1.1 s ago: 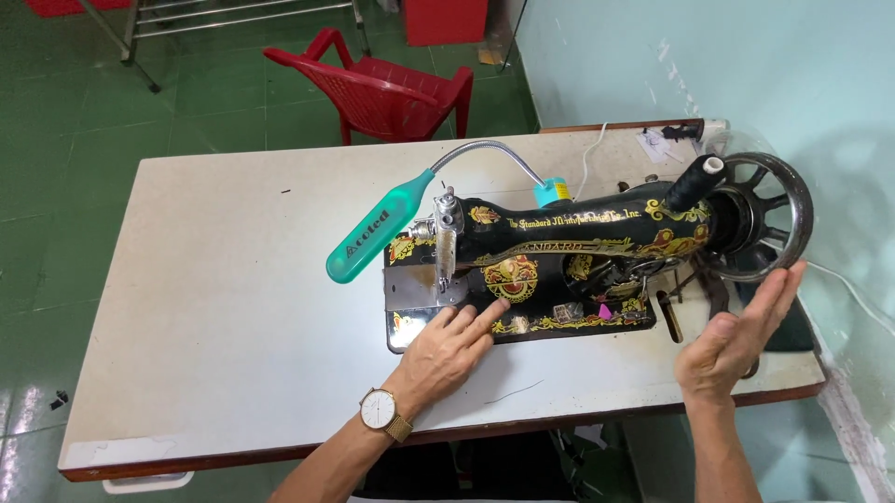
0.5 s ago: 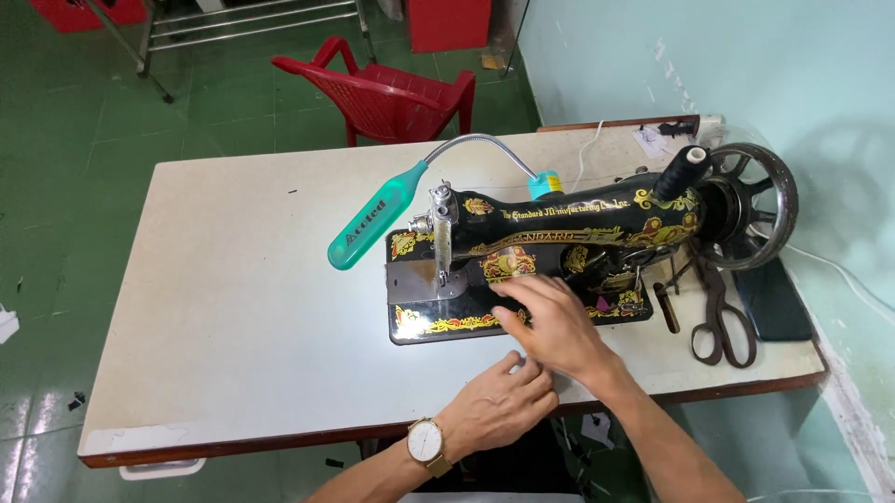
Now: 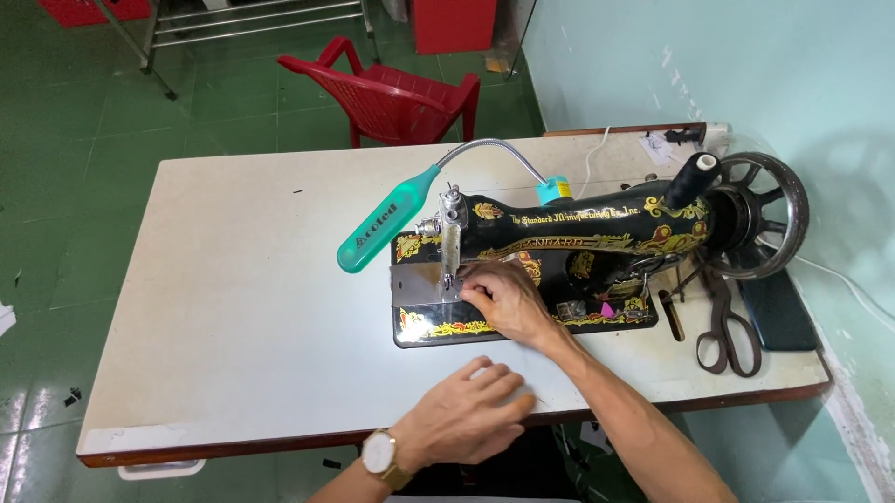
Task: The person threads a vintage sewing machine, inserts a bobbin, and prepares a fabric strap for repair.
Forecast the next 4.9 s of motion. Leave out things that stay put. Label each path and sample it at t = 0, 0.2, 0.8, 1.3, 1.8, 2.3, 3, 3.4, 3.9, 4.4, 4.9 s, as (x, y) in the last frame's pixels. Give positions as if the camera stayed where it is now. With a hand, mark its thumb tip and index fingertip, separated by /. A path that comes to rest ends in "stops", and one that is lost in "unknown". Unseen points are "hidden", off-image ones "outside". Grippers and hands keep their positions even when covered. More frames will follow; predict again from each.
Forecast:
black fabric strap with white strip: hidden (469, 500) (469, 500) (469, 500) (469, 500) outside outside outside (443, 345) (431, 351) (433, 360)
thin black sewing thread: (468, 295) (495, 268) (495, 251) (508, 186) stops
left hand: (522, 421)/(526, 400) (434, 366)/(428, 332) (392, 321)/(380, 299) (390, 321)/(380, 299) (390, 322)/(380, 297) outside/(469, 477) (468, 490)/(466, 492) outside (324, 339)/(310, 315) (298, 332)/(282, 296) (331, 370)/(319, 309)
right hand: (462, 288)/(477, 298) (511, 257)/(515, 276) (470, 254)/(486, 270) (504, 171)/(502, 190) (503, 289)/(505, 298) outside/(548, 475) (561, 499)/(562, 492) outside/(621, 493) (561, 347)/(560, 310) (591, 347)/(585, 326) (586, 370)/(585, 333)

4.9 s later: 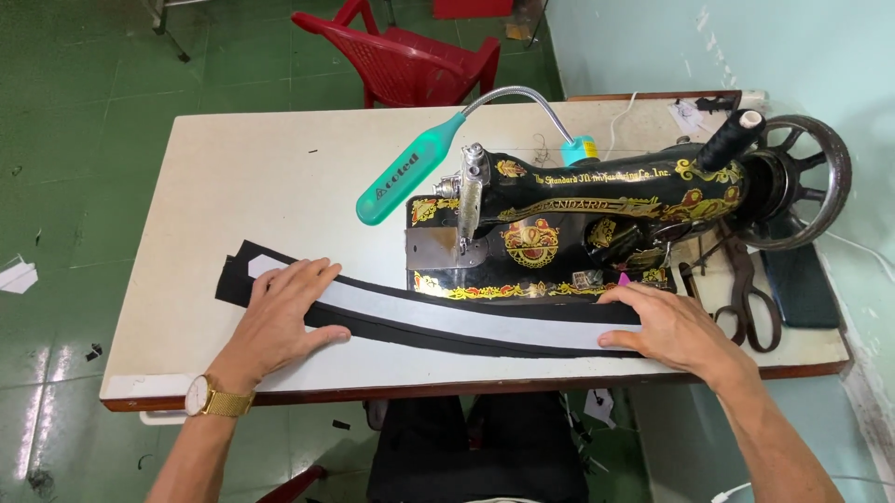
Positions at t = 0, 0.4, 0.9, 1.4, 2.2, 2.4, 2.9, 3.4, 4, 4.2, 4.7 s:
black fabric strap with white strip: (447, 323) (466, 348) (505, 449) (525, 435) (448, 346) (442, 325) (441, 327) (445, 328) (444, 328) (471, 337) (502, 410)
left hand: (345, 329)/(334, 269) (354, 361)/(340, 335) (406, 453)/(403, 441) (507, 451)/(507, 409) (321, 352)/(310, 334) (314, 304)/(309, 287) (260, 308)/(247, 294) (207, 296)/(218, 297) (253, 310)/(235, 329) (268, 370)/(265, 377) (327, 401)/(324, 418)
right hand: (600, 341)/(601, 305) (618, 357)/(624, 350) (622, 445)/(625, 432) (620, 444)/(616, 437) (636, 336)/(629, 332) (607, 319)/(609, 301) (667, 303)/(658, 287) (643, 331)/(648, 304) (626, 336)/(633, 319) (675, 399)/(671, 400) (660, 402)/(656, 392)

